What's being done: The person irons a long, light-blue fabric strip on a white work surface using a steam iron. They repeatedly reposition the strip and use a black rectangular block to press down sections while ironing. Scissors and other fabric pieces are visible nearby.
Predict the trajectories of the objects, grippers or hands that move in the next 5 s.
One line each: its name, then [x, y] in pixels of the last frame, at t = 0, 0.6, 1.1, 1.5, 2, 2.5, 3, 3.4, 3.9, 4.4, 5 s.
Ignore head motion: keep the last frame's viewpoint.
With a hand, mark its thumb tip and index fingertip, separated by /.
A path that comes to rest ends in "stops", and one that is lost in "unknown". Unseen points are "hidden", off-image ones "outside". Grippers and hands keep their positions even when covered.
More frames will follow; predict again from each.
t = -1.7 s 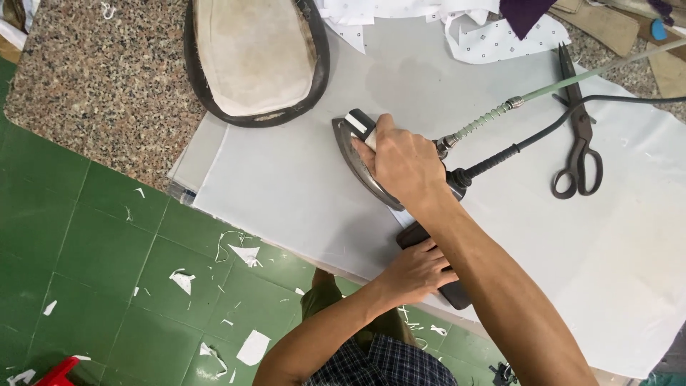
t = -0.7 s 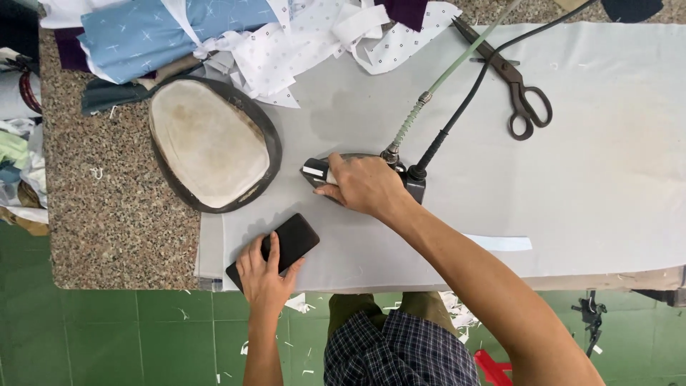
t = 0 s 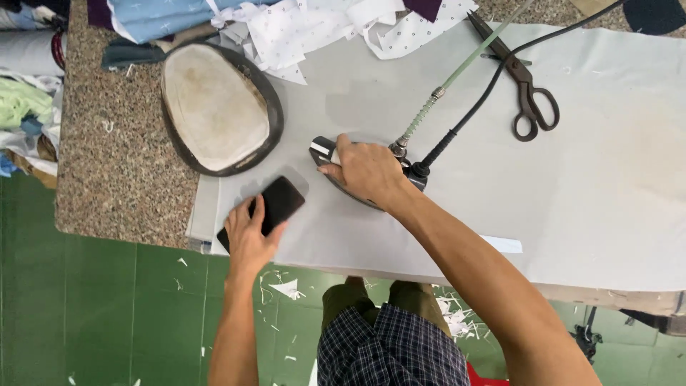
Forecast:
steam iron: [367, 174] [534, 253] [600, 218] [603, 224] [603, 224] [603, 224] [603, 224] [601, 226] [595, 225] [538, 259] [496, 257]
black rectangular block: [263, 214] [390, 213] [499, 244] [510, 249] [502, 247] [482, 246] [365, 120] stops
light-blue fabric strip: [499, 244] [499, 244] [499, 244] [499, 244] [499, 244] [499, 244] [499, 244] [499, 244] [499, 244] [439, 224] [433, 214]
left hand: [286, 222]/[262, 196] [404, 238]/[421, 208] [499, 271]/[518, 239] [505, 276]/[513, 236] [397, 236]/[392, 203] [389, 236]/[383, 205] [370, 238]/[347, 201] [383, 260]/[382, 248] [347, 251]/[342, 241] [415, 225]/[414, 221] [409, 217]/[414, 217]
right hand: [324, 171]/[350, 160] [512, 259]/[532, 245] [609, 259]/[642, 225] [547, 260]/[580, 238] [471, 257]/[469, 234] [446, 251]/[446, 230] [399, 215]/[402, 196] [605, 240]/[638, 228] [601, 214]/[608, 200] [552, 279]/[556, 235] [482, 282]/[484, 246]

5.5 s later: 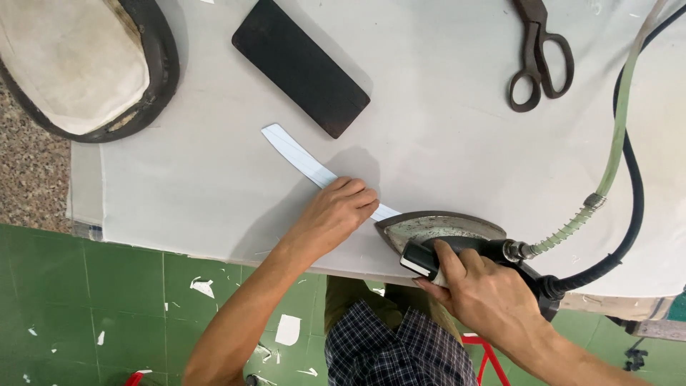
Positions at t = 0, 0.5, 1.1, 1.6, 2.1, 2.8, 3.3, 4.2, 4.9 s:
steam iron: [456, 254] [455, 248] [455, 248] [448, 246] [439, 240] [436, 231] [436, 233] [419, 222] [517, 256]
light-blue fabric strip: [377, 211] [364, 203] [365, 205] [361, 200] [348, 192] [313, 200] [313, 200] [313, 200] [394, 233]
left hand: [357, 197]/[361, 212] [344, 199]/[338, 191] [351, 202]/[346, 191] [348, 199]/[349, 190] [348, 201]/[346, 182] [311, 163]/[301, 158] [340, 226]/[341, 197] [344, 232]/[333, 193] [375, 225]/[374, 217]
right hand: [421, 283]/[443, 244] [417, 274]/[448, 258] [418, 273]/[447, 251] [409, 271]/[439, 247] [398, 260]/[427, 237] [395, 250]/[429, 231] [394, 251]/[427, 229] [383, 237]/[408, 217] [495, 289]/[518, 265]

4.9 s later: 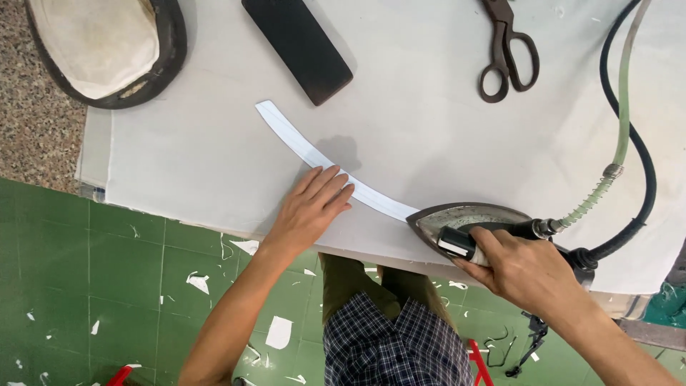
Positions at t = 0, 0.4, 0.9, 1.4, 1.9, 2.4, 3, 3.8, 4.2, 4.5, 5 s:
steam iron: [488, 241] [487, 239] [458, 223] [478, 223] [462, 218] [457, 221] [396, 198] [563, 237] [584, 227] [584, 225] [579, 224]
black rectangular block: [298, 41] [298, 41] [298, 41] [298, 41] [298, 41] [298, 41] [323, 9] [414, 217] [426, 226] [429, 227] [406, 167]
light-blue fabric strip: [356, 190] [362, 191] [365, 195] [335, 181] stops
left hand: [348, 197]/[347, 187] [366, 197]/[364, 192] [367, 196]/[368, 184] [398, 241]/[388, 209] [381, 240]/[373, 212] [299, 134]/[271, 106] [342, 72]/[330, 1] [411, 239]/[433, 213] [422, 249]/[445, 226] [420, 244]/[446, 225] [402, 190]/[428, 173]
right hand: [459, 264]/[482, 242] [457, 266]/[477, 242] [430, 239]/[446, 215] [451, 232]/[475, 210] [429, 228]/[450, 208] [427, 234]/[445, 208] [349, 212]/[381, 197] [534, 248]/[553, 218] [564, 226]/[596, 208] [563, 222]/[596, 206] [561, 220]/[596, 204]

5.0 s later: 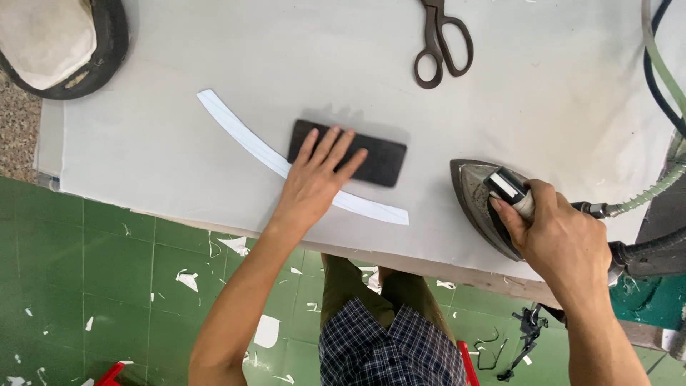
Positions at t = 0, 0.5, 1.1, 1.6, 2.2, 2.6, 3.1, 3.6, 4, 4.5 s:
steam iron: [518, 211] [517, 208] [514, 210] [423, 212] [396, 204] [387, 201] [380, 209] [362, 203] [354, 199] [321, 177]
black rectangular block: [347, 153] [300, 83] stops
light-blue fabric strip: [283, 168] [283, 168] [283, 168] [283, 168] [303, 176] [300, 175] [288, 171] [277, 168] [268, 165] [241, 153]
left hand: [343, 176]/[367, 158] [349, 233]/[343, 206] [358, 238]/[352, 206] [355, 238]/[350, 211] [316, 194]/[316, 178] [314, 193]/[317, 183] [267, 168]/[270, 151] [257, 159]/[265, 147] [251, 155]/[263, 151] [249, 154]/[255, 144]
right hand: [499, 207]/[536, 190] [499, 207]/[537, 190] [499, 208]/[536, 191] [396, 220]/[427, 188] [371, 215]/[397, 186] [364, 217]/[391, 192] [358, 225]/[383, 197] [340, 218]/[366, 193] [332, 216]/[359, 186] [300, 189]/[331, 172]

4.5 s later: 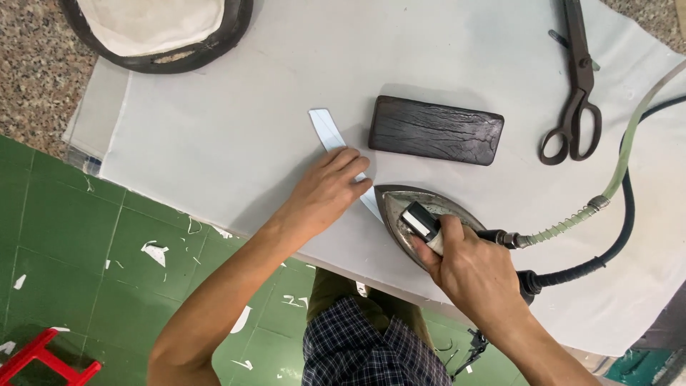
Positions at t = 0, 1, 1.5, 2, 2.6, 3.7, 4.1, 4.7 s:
steam iron: [439, 236] [428, 223] [425, 224] [423, 222] [405, 222] [404, 199] stops
light-blue fabric strip: [368, 197] [349, 179] [305, 156] stops
left hand: [350, 186]/[362, 179] [339, 170]/[353, 167] [333, 191]/[334, 161] [344, 210]/[349, 172] [306, 174]/[294, 146] [333, 197]/[329, 162] [325, 178]/[318, 139] [325, 178]/[322, 135]
right hand: [414, 244]/[449, 233] [403, 232]/[439, 223] [405, 231]/[438, 220] [401, 231]/[434, 222] [396, 253]/[423, 217] [377, 202]/[412, 192] [376, 204]/[413, 189] [377, 204]/[410, 176]

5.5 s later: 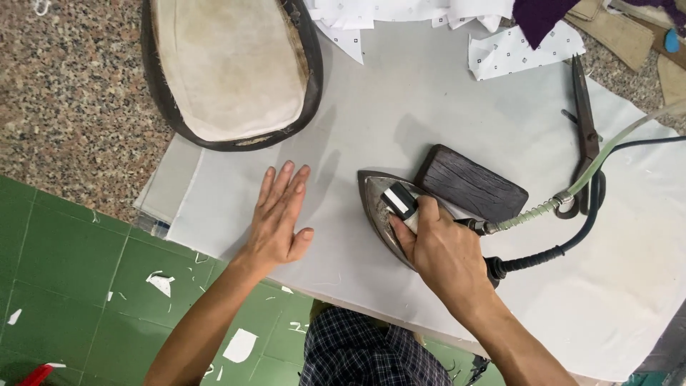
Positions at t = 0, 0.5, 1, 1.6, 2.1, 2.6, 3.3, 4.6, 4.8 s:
steam iron: [416, 222] [423, 244] [547, 322] [632, 301] [633, 307] stops
black rectangular block: [472, 186] [472, 186] [463, 209] [473, 283] [544, 366] [521, 158] stops
light-blue fabric strip: [412, 257] [412, 257] [412, 257] [412, 257] [412, 257] [503, 316] [491, 299] [498, 307] [494, 304]
left hand: [312, 229]/[307, 179] [430, 170]/[436, 135] [467, 236]/[491, 207] [434, 290]/[473, 271] [465, 338]/[502, 328] [437, 294]/[447, 286] [446, 285]/[451, 279] [448, 313]/[453, 297] [446, 311]/[452, 295]
right hand: [395, 220]/[423, 209] [401, 249]/[426, 234] [549, 331]/[569, 318] [623, 348]/outside [562, 339]/[594, 340] [477, 314]/[479, 305] [454, 293]/[459, 282] [467, 297]/[467, 295] [465, 298]/[462, 295]

